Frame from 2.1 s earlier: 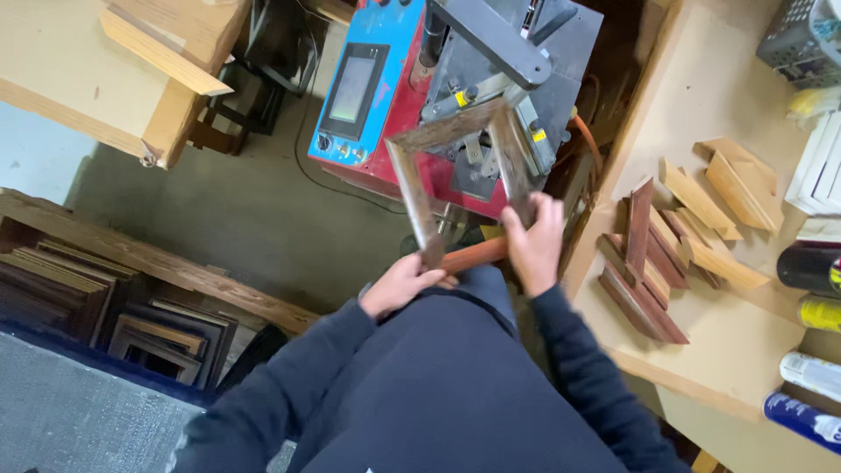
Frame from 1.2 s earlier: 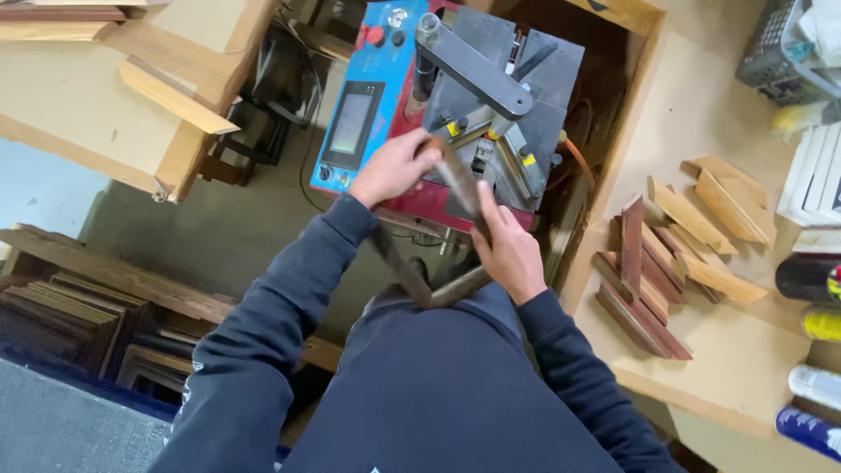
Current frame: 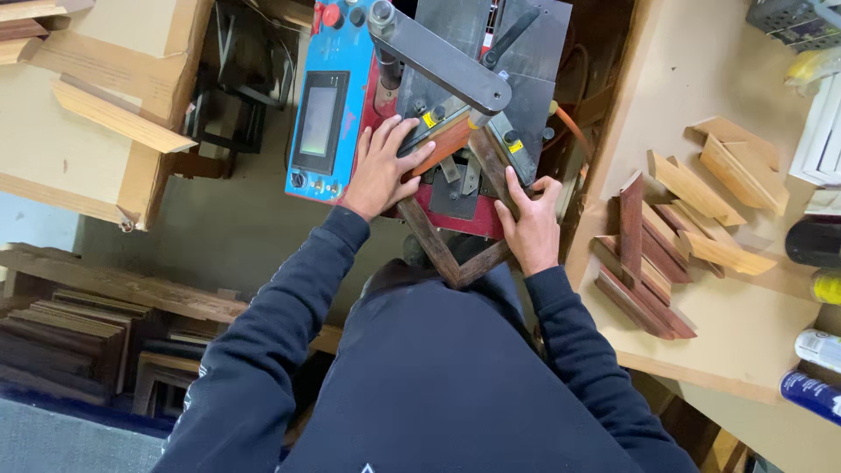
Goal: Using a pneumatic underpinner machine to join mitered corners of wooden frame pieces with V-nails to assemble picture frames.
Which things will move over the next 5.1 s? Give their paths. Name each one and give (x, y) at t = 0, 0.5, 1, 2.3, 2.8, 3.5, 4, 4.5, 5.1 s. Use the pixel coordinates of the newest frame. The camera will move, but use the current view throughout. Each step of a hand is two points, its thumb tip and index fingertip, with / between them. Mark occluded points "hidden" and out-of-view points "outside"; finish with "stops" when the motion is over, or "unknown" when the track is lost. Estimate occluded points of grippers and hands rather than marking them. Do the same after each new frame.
square dark wooden picture frame: (463, 200) (463, 198) (463, 197) (448, 214) (428, 245) (442, 273) (448, 239) (452, 214) (459, 201)
left hand: (416, 180)/(435, 146) (413, 180)/(439, 147) (430, 168)/(439, 145) (414, 177)/(412, 157) (427, 218)/(416, 210) (450, 246)/(436, 233) (421, 219)/(416, 172) (399, 185)/(410, 162) (408, 175)/(428, 141)
right hand: (497, 205)/(507, 170) (497, 203)/(509, 167) (499, 201)/(509, 165) (495, 219)/(505, 178) (451, 241)/(455, 219) (460, 235)/(465, 254) (468, 181)/(463, 209) (485, 203)/(490, 165) (512, 209)/(498, 171)

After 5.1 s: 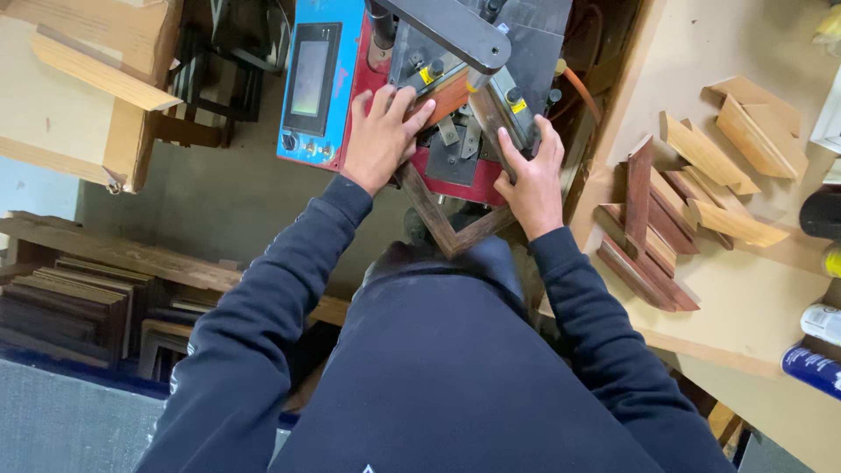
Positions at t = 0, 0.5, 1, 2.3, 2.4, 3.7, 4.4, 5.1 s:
left hand: (407, 137)/(428, 99) (420, 131)/(434, 98) (427, 131)/(420, 113) (421, 122)/(416, 82) (419, 129)/(432, 95) (421, 130)/(433, 93) (421, 132)/(432, 99) (422, 102)/(425, 99)
right hand: (516, 174)/(502, 132) (499, 154)/(495, 114) (410, 100)/(425, 131) (388, 100)/(388, 103) (424, 139)/(413, 150) (504, 174)/(511, 132) stops

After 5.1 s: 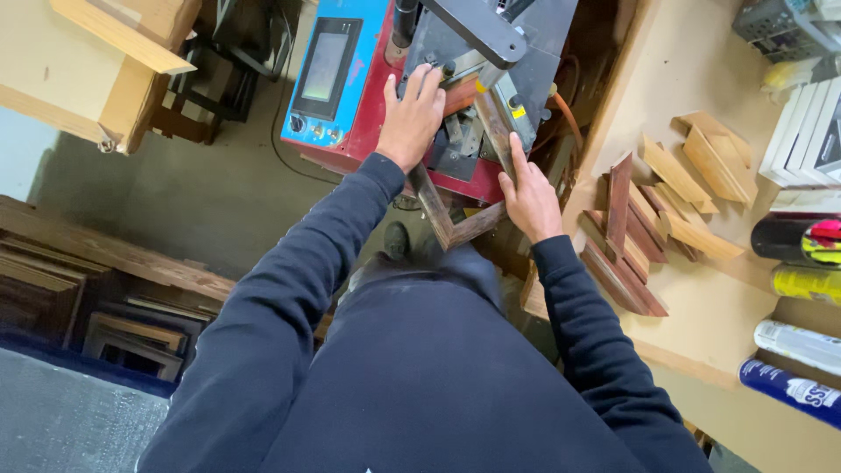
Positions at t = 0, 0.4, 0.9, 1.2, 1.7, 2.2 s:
square dark wooden picture frame: (463, 163) (468, 169) (435, 199) (435, 258) (424, 296) (386, 373)
left hand: (434, 97)/(437, 95) (424, 112)/(436, 96) (423, 159)/(409, 151) (384, 277)/(390, 248) (387, 437)/(375, 383) (370, 451)/(388, 440)
right hand: (502, 175)/(514, 133) (505, 180)/(512, 138) (477, 225)/(494, 188) (480, 285)/(479, 252) (511, 296)/(491, 296) (465, 327)/(451, 306)

